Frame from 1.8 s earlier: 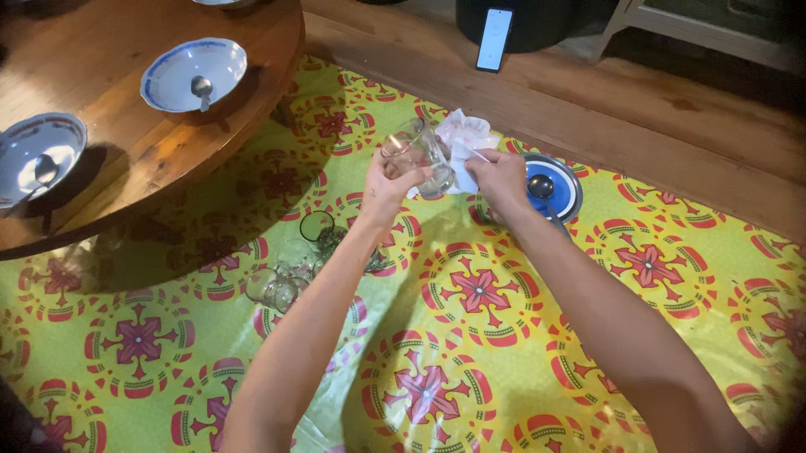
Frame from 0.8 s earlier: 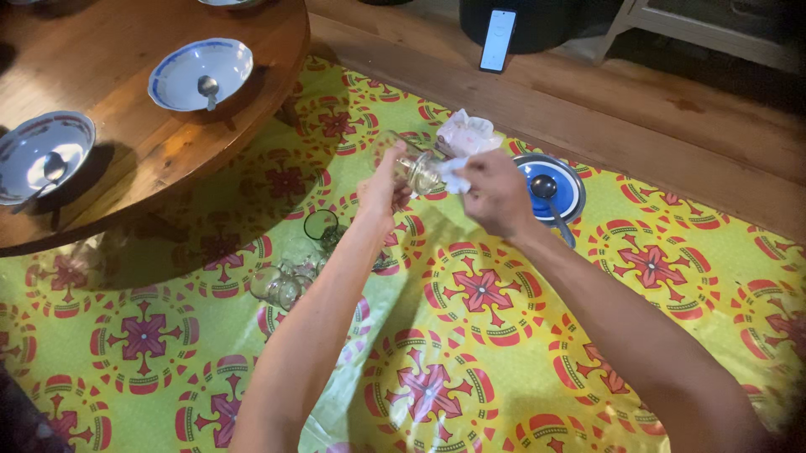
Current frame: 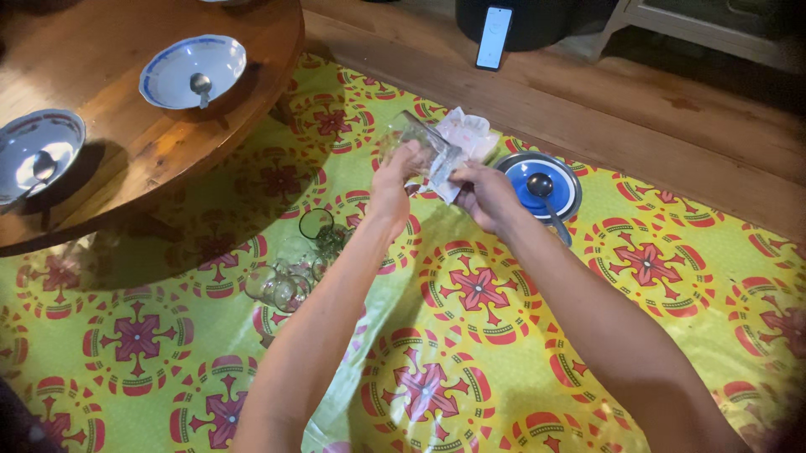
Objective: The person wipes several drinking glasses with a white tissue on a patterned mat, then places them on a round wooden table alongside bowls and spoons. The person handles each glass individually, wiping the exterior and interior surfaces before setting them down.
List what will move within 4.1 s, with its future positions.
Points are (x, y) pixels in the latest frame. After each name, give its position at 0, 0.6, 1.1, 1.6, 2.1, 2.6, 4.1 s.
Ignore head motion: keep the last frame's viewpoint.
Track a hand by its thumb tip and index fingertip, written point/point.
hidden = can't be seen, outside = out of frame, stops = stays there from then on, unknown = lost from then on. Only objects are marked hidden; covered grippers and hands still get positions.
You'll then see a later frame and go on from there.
clear glass mug: (417, 147) (418, 170) (392, 169) (402, 192) (374, 197) (332, 222) (299, 244)
white tissue: (446, 174) (452, 158) (459, 184) (448, 177) (440, 179) stops
smoky clear glass mug: (369, 250) (369, 250) (369, 250) (369, 250) (369, 250) (369, 250) (380, 229)
left hand: (411, 147)/(417, 149) (421, 158)/(428, 161) (402, 157)/(379, 163) (417, 183)/(387, 182) (389, 189)/(366, 185) (349, 214)/(322, 212) (308, 225)/(308, 227)
right hand: (456, 174)/(449, 161) (458, 167)/(452, 156) (464, 182)/(464, 174) (454, 193)/(465, 180) (421, 203)/(422, 190) (373, 258)/(384, 215) (361, 246)/(380, 218)

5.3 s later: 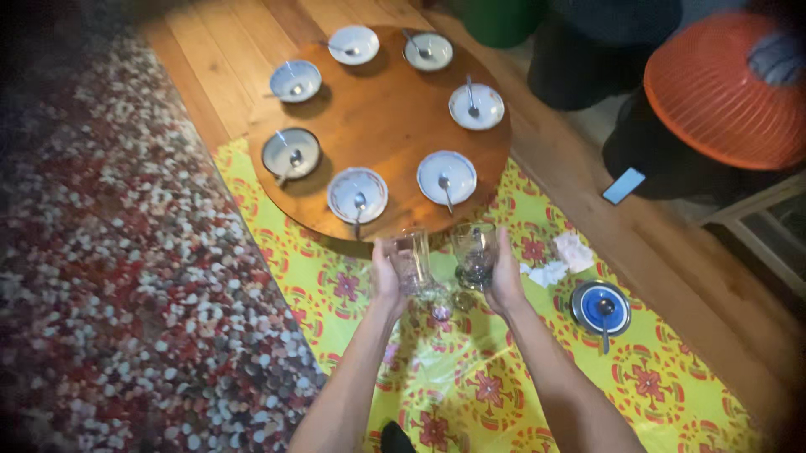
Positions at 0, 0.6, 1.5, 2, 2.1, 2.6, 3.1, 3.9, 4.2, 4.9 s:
clear glass mug: (409, 262) (297, 183) (206, 44) (185, 6) (188, 1) outside outside (312, 6) (321, 21) (328, 23)
smoky clear glass mug: (475, 255) (363, 162) (273, 52) (241, 12) (242, 10) outside outside (382, 39) (399, 53) (403, 44)
left hand: (378, 236)/(402, 242) (283, 174)/(294, 186) (201, 59)/(210, 70) (178, 23)/(189, 39) (181, 17)/(191, 34) outside/(219, 5) outside (300, 17)/(303, 27) (310, 33)/(311, 41) (318, 32)/(324, 43)
right hand: (504, 234)/(479, 243) (404, 141)/(398, 157) (313, 68)/(307, 91) (272, 54)/(265, 65) (272, 54)/(263, 65) (292, 43)/(286, 49) (314, 33)/(308, 37) (386, 68)/(383, 75) (400, 78)/(398, 83) (403, 70)/(405, 73)

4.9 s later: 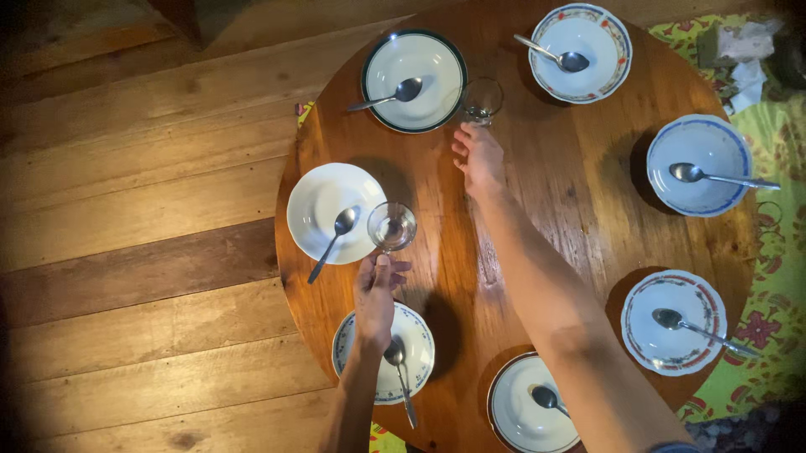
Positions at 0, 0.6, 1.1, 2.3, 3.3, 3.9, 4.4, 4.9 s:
clear glass mug: (392, 228) (395, 228) (410, 232) (390, 193) (405, 200) stops
left hand: (384, 256)/(394, 252) (386, 256)/(399, 256) (401, 264)/(411, 264) (389, 218)/(394, 220) (467, 321)/(449, 300) outside outside outside
right hand: (469, 130)/(464, 128) (461, 152)/(464, 151) (437, 244)/(431, 217) (409, 220)/(405, 179) (554, 316)/(571, 262) outside outside outside

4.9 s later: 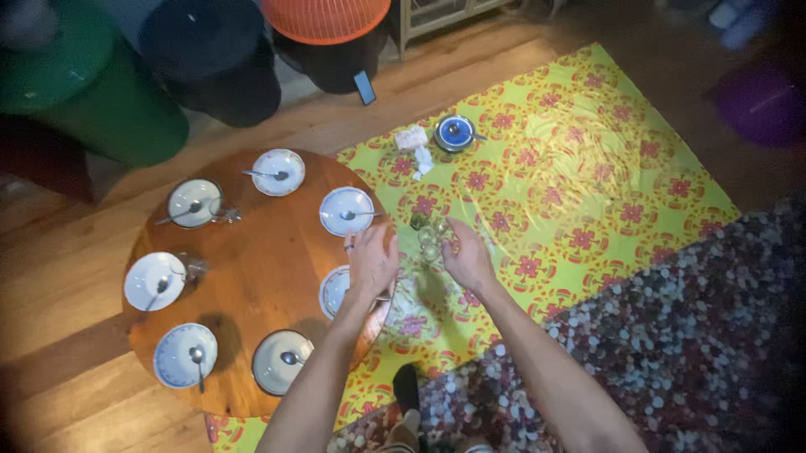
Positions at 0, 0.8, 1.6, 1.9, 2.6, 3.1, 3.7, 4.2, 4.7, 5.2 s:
small clear glass mug: hidden (435, 232) (435, 232) (431, 236) (432, 241) (433, 252) (384, 297) (272, 366) (204, 383) (184, 326)
round clear glass mug: hidden (454, 223) (454, 223) (451, 227) (449, 230) (449, 234) (409, 270) (292, 342) (212, 357) (164, 291)
left hand: (395, 240)/(387, 227) (453, 209)/(441, 202) (430, 245)/(419, 238) (431, 247)/(409, 239) (434, 242)/(415, 240) (439, 258)/(418, 250) (395, 300)/(362, 288) (303, 350)/(263, 349) (250, 364)/(207, 368) (229, 321)/(185, 322)
right hand: (444, 244)/(450, 220) (486, 201)/(482, 182) (447, 231)/(444, 218) (438, 239)/(445, 216) (434, 238)/(442, 224) (439, 244)/(446, 223) (402, 271)/(406, 240) (321, 313)/(325, 274) (275, 329)/(277, 288) (247, 290)/(246, 257)

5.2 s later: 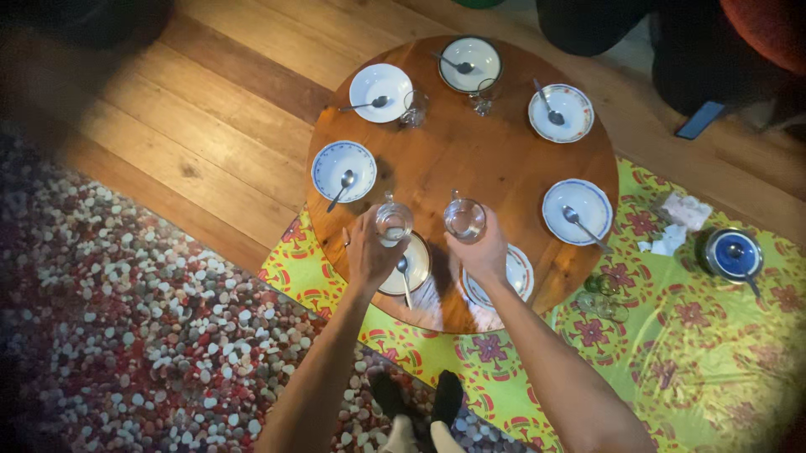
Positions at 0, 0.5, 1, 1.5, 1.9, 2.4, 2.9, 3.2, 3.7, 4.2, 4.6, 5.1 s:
small clear glass mug: (393, 223) (390, 195) (399, 182) (395, 172) (394, 175) (401, 176) (396, 166) stops
round clear glass mug: (465, 220) (443, 195) (432, 189) (432, 182) (432, 184) (433, 186) (434, 190) (435, 192) (437, 201) (441, 222) (431, 216) (424, 213)
left hand: (407, 241)/(381, 206) (399, 208)/(379, 183) (410, 187)/(388, 169) (402, 181)/(386, 166) (383, 169)/(391, 150) (380, 177)/(383, 178) (394, 179)/(391, 184) (392, 178)/(386, 182) (418, 197)/(420, 193) (415, 229)/(420, 227) (431, 233)/(434, 238) (436, 225)/(437, 227)
right hand: (448, 236)/(475, 207) (427, 207)/(457, 186) (418, 198)/(447, 184) (418, 194)/(443, 179) (419, 192)/(443, 177) (420, 197)/(444, 182) (421, 200)/(443, 182) (424, 203)/(445, 183) (427, 213)/(440, 189) (445, 236)/(438, 207) (456, 229)/(454, 207) (458, 219)/(448, 203)

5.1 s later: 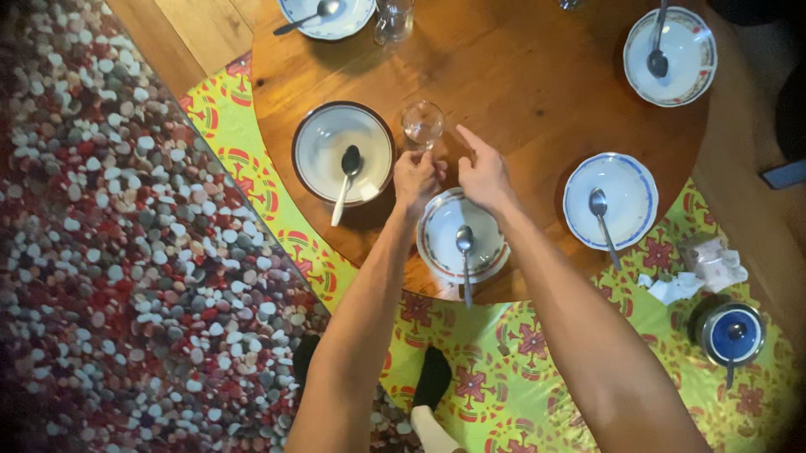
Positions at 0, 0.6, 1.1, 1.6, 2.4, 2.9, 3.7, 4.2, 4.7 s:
round clear glass mug: (422, 126) (414, 114) (413, 110) (406, 145) stops
green glass mug: (591, 310) (591, 310) (591, 310) (591, 310) (591, 310) (591, 310) (581, 304) (583, 294) (610, 313)
clear drinking glass: (561, 318) (561, 318) (561, 318) (561, 318) (561, 318) (561, 318) hidden hidden (544, 301)
left hand: (431, 151)/(431, 154) (424, 137)/(425, 139) (421, 144)/(413, 141) (451, 210)/(445, 207) (597, 375)/(590, 367) (597, 380)/(597, 374) (566, 336)/(580, 328) (568, 328)/(582, 322) (557, 321)/(561, 315)
right hand: (465, 159)/(462, 127) (458, 153)/(458, 117) (463, 159)/(467, 120) (501, 240)/(512, 195) (641, 386)/(662, 349) (628, 369)/(642, 346) (592, 319)/(593, 308) (591, 307)/(590, 300) (615, 324)/(614, 318)

